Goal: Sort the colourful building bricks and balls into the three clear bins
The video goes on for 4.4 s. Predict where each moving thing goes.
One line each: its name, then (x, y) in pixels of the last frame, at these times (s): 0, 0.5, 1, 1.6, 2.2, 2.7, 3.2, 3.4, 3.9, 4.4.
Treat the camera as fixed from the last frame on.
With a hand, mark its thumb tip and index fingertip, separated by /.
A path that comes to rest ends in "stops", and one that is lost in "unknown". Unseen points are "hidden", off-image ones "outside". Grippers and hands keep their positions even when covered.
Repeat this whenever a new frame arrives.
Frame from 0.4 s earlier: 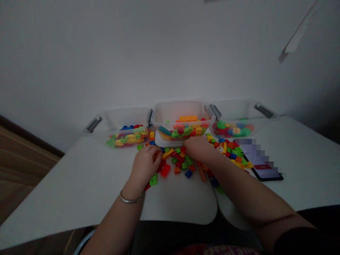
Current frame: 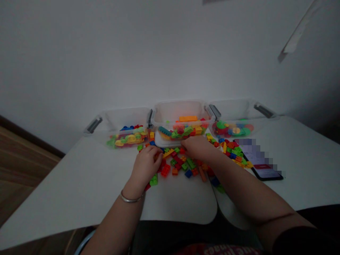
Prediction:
short red-orange brick: (183, 149) (198, 114) hidden hidden hidden hidden hidden hidden hidden hidden
long yellow brick: (168, 154) (168, 154) (168, 154) (168, 154) (168, 155) (169, 153) (175, 137) (195, 114) hidden hidden
left hand: (161, 154)/(162, 154) (160, 154)/(161, 155) (163, 156)/(165, 155) (163, 157)/(163, 155) (167, 158)/(161, 156) (165, 156)/(163, 153) (162, 151)/(161, 140) (162, 153)/(162, 142) (162, 155)/(163, 152) (164, 157)/(166, 149)
right hand: (185, 150)/(185, 149) (202, 116)/(197, 113) (197, 122)/(198, 129) (195, 120)/(193, 122) (173, 155)/(173, 151) (174, 153)/(172, 151) (183, 135)/(178, 134) (201, 115)/(197, 114) (198, 120)/(195, 123) (195, 119)/(191, 119)

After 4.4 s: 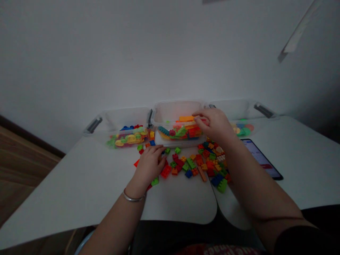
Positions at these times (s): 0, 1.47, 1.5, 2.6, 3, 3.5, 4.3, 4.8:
small green brick: (167, 151) (167, 154) (167, 154) (166, 155) (167, 155) (167, 154) (175, 153) (179, 153)
right hand: (196, 118)/(192, 118) (181, 151)/(177, 154) (182, 150)/(178, 154) (203, 119)/(199, 122) (200, 118)/(196, 115) (191, 124)/(187, 128) (176, 153)/(172, 155) (182, 152)/(176, 154)

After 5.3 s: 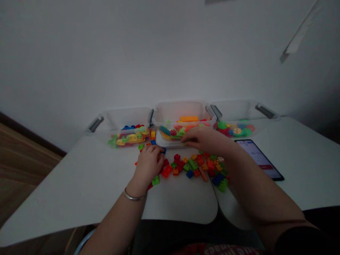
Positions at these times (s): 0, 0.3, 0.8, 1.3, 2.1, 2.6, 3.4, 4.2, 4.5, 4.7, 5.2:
small green brick: (192, 131) (202, 114) hidden hidden hidden hidden hidden hidden hidden hidden hidden
small blue brick: (164, 150) (164, 150) (164, 150) (164, 150) (170, 154) (173, 152) (176, 150) (203, 118) hidden hidden hidden
small green brick: hidden hidden hidden hidden hidden hidden hidden (159, 149) (159, 149) (159, 150) (166, 154)
left hand: (161, 155)/(163, 152) (161, 155)/(163, 152) (161, 155)/(164, 152) (161, 155)/(163, 152) (164, 158)/(169, 152) (167, 160)/(172, 153) (159, 153)/(161, 150) (159, 152)/(154, 141) (159, 154)/(156, 147) (159, 153)/(157, 148) (162, 155)/(164, 152)
right hand: (186, 143)/(181, 144) (204, 114)/(197, 114) (197, 121)/(197, 127) (195, 121)/(195, 126) (174, 149)/(173, 149) (175, 154)/(174, 151) (174, 153)/(174, 151) (204, 118)/(199, 116) (199, 123)/(197, 123) (195, 128)/(196, 126) (199, 127)/(193, 123)

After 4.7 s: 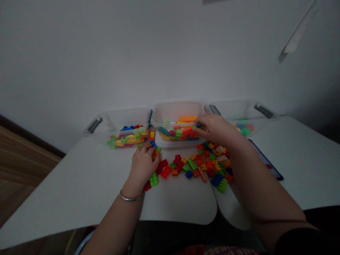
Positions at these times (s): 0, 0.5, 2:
small green brick: (158, 150) (165, 154) (163, 153)
left hand: (158, 154)/(156, 148) (161, 155)/(163, 152) (163, 156)/(164, 154)
right hand: (195, 128)/(195, 126) (198, 127)/(193, 122) (183, 154)/(176, 156)

